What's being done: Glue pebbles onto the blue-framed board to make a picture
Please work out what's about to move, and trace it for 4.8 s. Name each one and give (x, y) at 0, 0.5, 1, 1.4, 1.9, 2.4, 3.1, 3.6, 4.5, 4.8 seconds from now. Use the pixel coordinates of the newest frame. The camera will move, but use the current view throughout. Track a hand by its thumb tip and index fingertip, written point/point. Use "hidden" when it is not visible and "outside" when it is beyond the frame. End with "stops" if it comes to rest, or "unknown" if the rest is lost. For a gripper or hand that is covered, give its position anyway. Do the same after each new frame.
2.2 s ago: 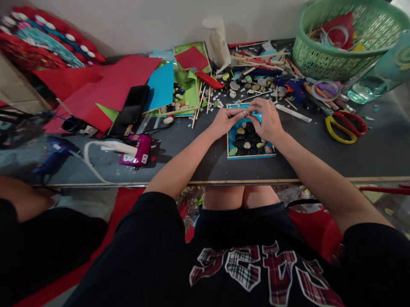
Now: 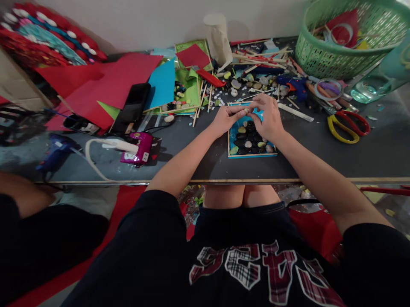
left hand: (248, 113)/(251, 111) (248, 114)/(251, 110) (248, 113)/(251, 110) (248, 114)/(252, 111) (248, 113)/(251, 109) (247, 111)/(250, 110) (244, 106)/(245, 119) (245, 109)/(244, 121) (246, 110)/(246, 118) (247, 110)/(247, 118)

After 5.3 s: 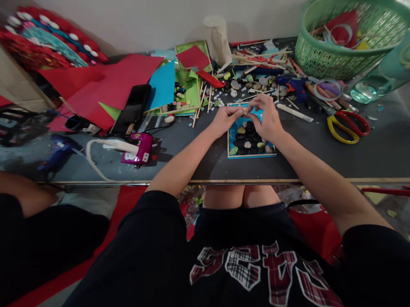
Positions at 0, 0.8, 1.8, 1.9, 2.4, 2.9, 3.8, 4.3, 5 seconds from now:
small pale pebble: (245, 111) (242, 105) (244, 124) (244, 124) (244, 124) (244, 124) (246, 126) (242, 125) (242, 125)
left hand: (245, 110)/(247, 117) (244, 106)/(246, 105) (242, 127)/(241, 124) (243, 126)/(241, 123) (243, 125)/(242, 124) (244, 125)/(239, 124) (244, 128)/(243, 127) (239, 125)/(246, 119) (239, 118)/(243, 116)
right hand: (247, 115)/(247, 100) (252, 109)/(251, 98) (249, 110)/(250, 97) (249, 110)/(249, 98) (249, 110)/(250, 98) (246, 111)/(246, 99) (249, 109)/(252, 98) (252, 109)/(250, 104) (256, 105)/(254, 101)

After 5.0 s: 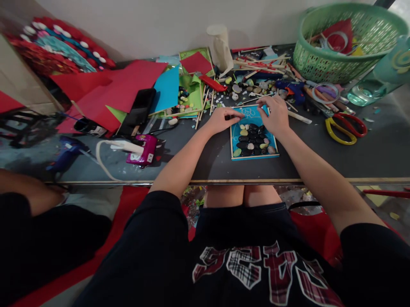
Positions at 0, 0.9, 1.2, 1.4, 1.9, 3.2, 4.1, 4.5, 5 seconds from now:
blue glue gun with red trigger: (295, 90) (295, 90) (295, 90) (295, 90) (295, 90) (295, 90) (295, 90) (294, 88) (301, 77)
left hand: (240, 120)/(244, 118) (242, 122)/(246, 121) (238, 116)/(243, 115) (236, 115)/(241, 114) (224, 96)/(229, 99) (219, 94)/(223, 98) (222, 95)/(225, 99) (225, 96)/(227, 100) (225, 98)/(228, 100)

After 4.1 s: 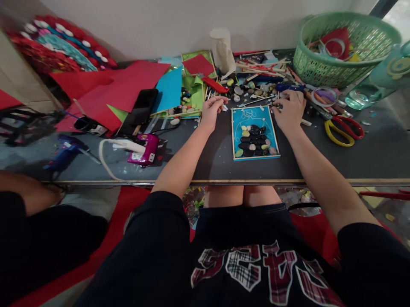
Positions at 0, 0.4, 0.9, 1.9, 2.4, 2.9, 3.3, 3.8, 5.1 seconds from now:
blue glue gun with red trigger: (290, 87) (295, 91) (301, 80) (298, 88) (292, 87) stops
light green paper scrap: (196, 93) (196, 93) (196, 93) (196, 93) (193, 86) (193, 86) (191, 86) (191, 85) (196, 80)
left hand: (224, 96)/(227, 100) (227, 97)/(229, 102) (227, 100)/(230, 102) (228, 101)/(229, 103) (198, 98)/(194, 93) (200, 98)/(199, 105) (200, 97)/(199, 102) (201, 100)/(200, 101) (204, 84)/(202, 95)
right hand: (274, 107)/(273, 107) (297, 101)/(307, 94) (305, 92)/(312, 85) (297, 101)/(310, 89) (288, 101)/(293, 88) (287, 102)/(287, 92) (283, 100)/(284, 94) (286, 102)/(284, 96) (281, 103)/(278, 99)

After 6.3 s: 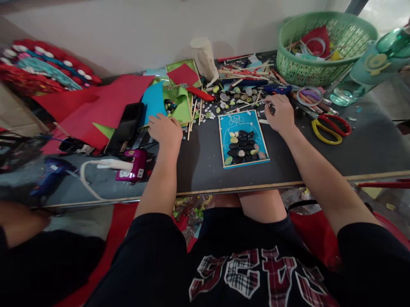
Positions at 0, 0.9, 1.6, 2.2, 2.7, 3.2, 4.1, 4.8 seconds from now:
left hand: (174, 113)/(160, 116) (173, 118)/(165, 117) (175, 117)/(173, 117) (174, 115)/(175, 114) (173, 114)/(171, 112) (125, 102)/(133, 95) unknown

